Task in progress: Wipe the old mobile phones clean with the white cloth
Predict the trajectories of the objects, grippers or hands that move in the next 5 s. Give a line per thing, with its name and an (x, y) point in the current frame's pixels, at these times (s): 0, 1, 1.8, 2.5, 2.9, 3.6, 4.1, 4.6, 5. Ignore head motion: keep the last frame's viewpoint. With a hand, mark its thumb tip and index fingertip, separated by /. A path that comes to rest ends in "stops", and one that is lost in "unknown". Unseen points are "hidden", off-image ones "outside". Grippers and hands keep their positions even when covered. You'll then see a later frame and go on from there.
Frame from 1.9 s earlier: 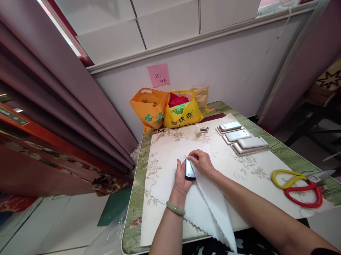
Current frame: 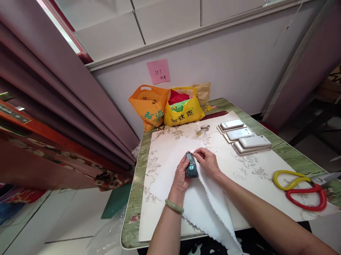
small black and silver mobile phone: (191, 166) (189, 168) (187, 162) (195, 154) (186, 152) (188, 151) (190, 153) stops
white cloth: (202, 200) (201, 201) (207, 191) (217, 189) (210, 190) (207, 194) stops
small white spray bottle: (198, 130) (198, 130) (198, 130) (198, 130) (198, 130) (207, 142) (203, 151) (204, 143) (204, 137)
left hand: (189, 160)/(189, 153) (179, 156)/(190, 153) (186, 158)/(188, 153) (195, 152)/(194, 150) (182, 149)/(187, 145) (183, 149)/(188, 144) (185, 150)/(191, 146) stops
right hand: (194, 153)/(195, 155) (189, 155)/(189, 156) (225, 153)/(226, 154) (224, 147)/(227, 150) (208, 144)/(208, 148) (207, 133)/(197, 132) (200, 150)/(196, 141) (198, 152)/(194, 143) (201, 139)/(201, 133)

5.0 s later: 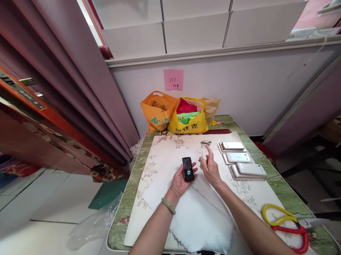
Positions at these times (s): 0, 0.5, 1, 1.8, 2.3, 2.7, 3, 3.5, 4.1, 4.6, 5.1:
small black and silver mobile phone: (188, 169) (188, 169) (187, 169) (186, 172) (185, 172) (184, 172) (187, 167) (187, 164) (187, 166) (184, 175) (185, 174)
white cloth: (197, 215) (197, 215) (197, 212) (194, 211) (193, 210) (193, 212) (192, 214) (192, 214) (192, 215) (189, 212) (189, 211)
small white spray bottle: (205, 156) (201, 146) stops
right hand: (202, 158)/(203, 151) (197, 147)/(200, 145) (198, 187)/(199, 185) (196, 162)/(195, 162) (193, 170)/(188, 165) (190, 176)/(187, 165) (189, 195)/(184, 180) (184, 191)/(182, 174) (186, 194)/(184, 175) (188, 182)/(188, 166) (187, 179)/(187, 164)

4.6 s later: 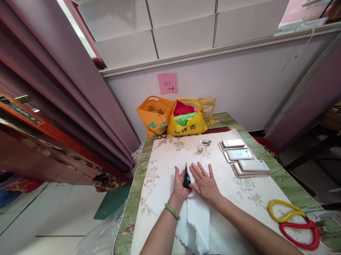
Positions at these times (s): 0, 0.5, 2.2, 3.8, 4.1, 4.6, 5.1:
small black and silver mobile phone: (186, 178) (187, 177) (188, 166) (187, 174) (189, 174) (189, 170) (189, 168)
white cloth: (194, 216) (194, 214) (195, 216) (204, 213) (202, 213) (196, 214) (196, 214)
right hand: (190, 184)/(189, 168) (189, 182)/(188, 167) (190, 189)/(184, 178) (229, 172)/(226, 172) (213, 178)/(209, 170) (196, 192)/(189, 183) (194, 196)/(188, 181)

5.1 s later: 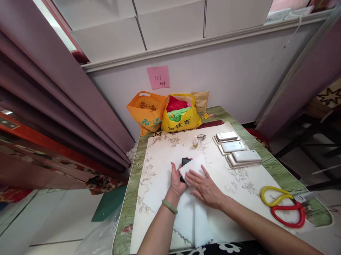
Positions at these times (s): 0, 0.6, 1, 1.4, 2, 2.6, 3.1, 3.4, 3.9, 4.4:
small black and silver mobile phone: (185, 164) (186, 162) (184, 162) (185, 161) (186, 163) (185, 166) (184, 174) (185, 162) stops
right hand: (191, 191)/(184, 176) (189, 195)/(182, 179) (187, 198)/(180, 178) (189, 187)/(182, 175) (188, 202)/(183, 179) (188, 198)/(184, 177) (187, 186)/(185, 167) (188, 195)/(182, 176) (188, 199)/(183, 178) (188, 201)/(183, 181)

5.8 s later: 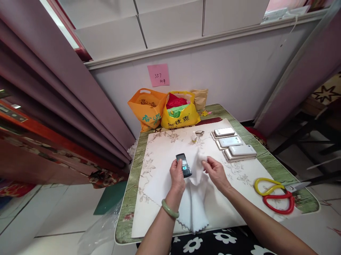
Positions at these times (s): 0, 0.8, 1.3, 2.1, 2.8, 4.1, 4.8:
small black and silver mobile phone: (184, 165) (187, 164) (186, 159) (197, 169) (193, 170) (188, 166) (193, 175)
white cloth: (193, 195) (192, 198) (192, 197) (196, 201) (201, 190) (191, 200) (194, 201)
left hand: (182, 159)/(182, 160) (184, 158)/(186, 165) (183, 153)/(184, 161) (194, 158)/(194, 165) (189, 163)/(190, 165) (185, 163)/(189, 166) (189, 165)/(191, 169)
right hand: (203, 161)/(202, 164) (192, 167)/(193, 172) (192, 165)/(193, 170) (199, 160)/(200, 164) (226, 154)/(218, 155) (192, 172)/(196, 177) (193, 167)/(198, 172)

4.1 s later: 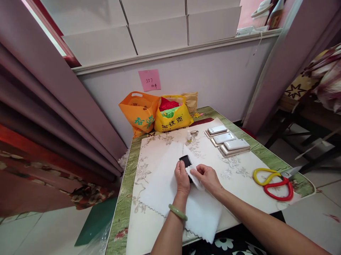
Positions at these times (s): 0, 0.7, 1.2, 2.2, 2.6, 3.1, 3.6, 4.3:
small black and silver mobile phone: (186, 165) (192, 173) (189, 168) (187, 166) (183, 166) (185, 166) stops
right hand: (192, 170)/(196, 175) (192, 165)/(197, 170) (193, 175)/(200, 180) (197, 165)/(202, 173) (193, 167)/(194, 167) (192, 168)/(193, 166) (192, 165)/(196, 170) (191, 162)/(198, 171)

